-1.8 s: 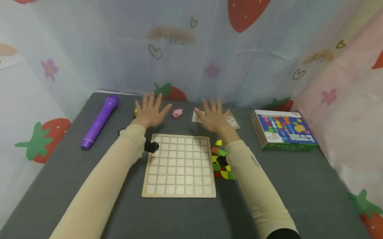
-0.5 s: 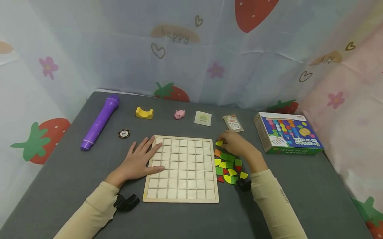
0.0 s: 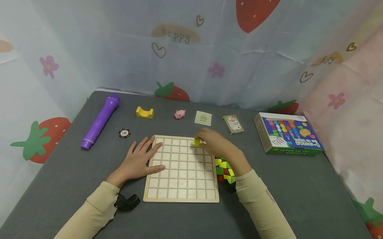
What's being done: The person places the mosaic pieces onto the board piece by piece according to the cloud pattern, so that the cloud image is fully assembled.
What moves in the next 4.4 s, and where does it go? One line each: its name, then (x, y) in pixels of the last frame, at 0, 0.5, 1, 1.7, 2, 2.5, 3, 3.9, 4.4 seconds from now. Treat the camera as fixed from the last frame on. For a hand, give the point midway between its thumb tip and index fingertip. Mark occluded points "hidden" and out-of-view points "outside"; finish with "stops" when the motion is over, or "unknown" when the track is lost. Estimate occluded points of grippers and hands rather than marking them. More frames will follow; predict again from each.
yellow quarter-circle tile: (197, 142) (177, 148) stops
orange square tile: (218, 153) (218, 153) (218, 153) (218, 153) (218, 153) (218, 153) (218, 153) (216, 147) (191, 148)
right hand: (194, 142) (177, 146) (175, 147) (177, 145) (201, 139) (223, 157) (217, 154) (210, 148) (188, 148)

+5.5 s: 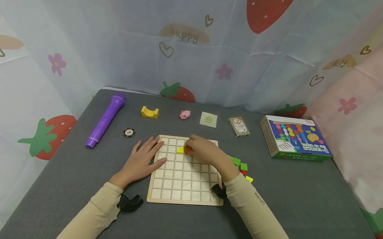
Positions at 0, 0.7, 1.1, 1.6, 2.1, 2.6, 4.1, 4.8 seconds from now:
yellow quarter-circle tile: (222, 164) (222, 164) (223, 164) (226, 161) (224, 160) (225, 160) (197, 152) (195, 151)
right hand: (185, 150) (215, 155) (216, 161) (220, 160) (217, 160) (219, 157) (194, 149) (192, 150)

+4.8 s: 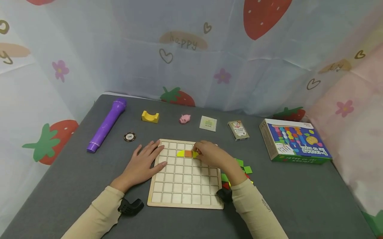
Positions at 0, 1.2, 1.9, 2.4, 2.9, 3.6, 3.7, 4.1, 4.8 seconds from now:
yellow quarter-circle tile: hidden (234, 167) (227, 165) (211, 161) (207, 162) stops
right hand: (192, 153) (227, 164) (221, 164) (207, 161) (203, 161) (199, 160) (199, 160) (200, 161) (227, 166)

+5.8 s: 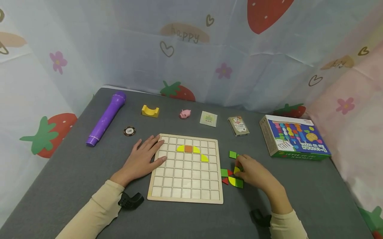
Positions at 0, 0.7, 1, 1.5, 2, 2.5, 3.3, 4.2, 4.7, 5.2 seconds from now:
yellow quarter-circle tile: (236, 170) (220, 162) (207, 165) stops
yellow quarter-circle tile: (249, 178) (249, 178) (249, 178) (249, 178) (249, 178) (248, 178) (247, 178) (243, 176) (227, 161) (187, 158)
right hand: (229, 167) (218, 159) (206, 161) (203, 163) (203, 163) (213, 162) (241, 176) (237, 173) (222, 160) (186, 158)

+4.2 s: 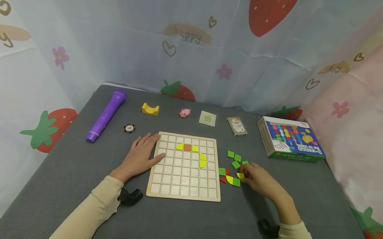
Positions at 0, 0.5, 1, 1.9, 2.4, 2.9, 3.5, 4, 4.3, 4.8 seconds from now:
yellow quarter-circle tile: (241, 175) (226, 160) (187, 156) (172, 157) (170, 153) stops
right hand: (235, 172) (221, 159) (185, 156) (174, 158) (172, 153) (171, 151) (189, 145) (221, 162) (226, 176) (225, 174)

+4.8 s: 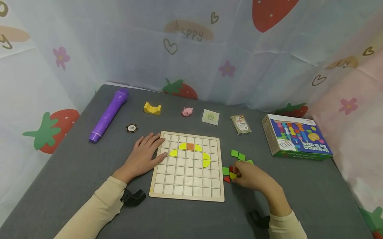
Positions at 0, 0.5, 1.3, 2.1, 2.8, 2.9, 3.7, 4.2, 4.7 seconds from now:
yellow quarter-circle tile: (233, 175) (226, 167) (176, 160) (172, 161) stops
green square tile: (250, 162) (250, 162) (250, 162) (250, 162) (250, 162) (250, 162) (249, 162) (249, 163) (238, 159)
right hand: (229, 174) (222, 165) (177, 159) (173, 160) (180, 159) (187, 157) (236, 152) (239, 157) (232, 156)

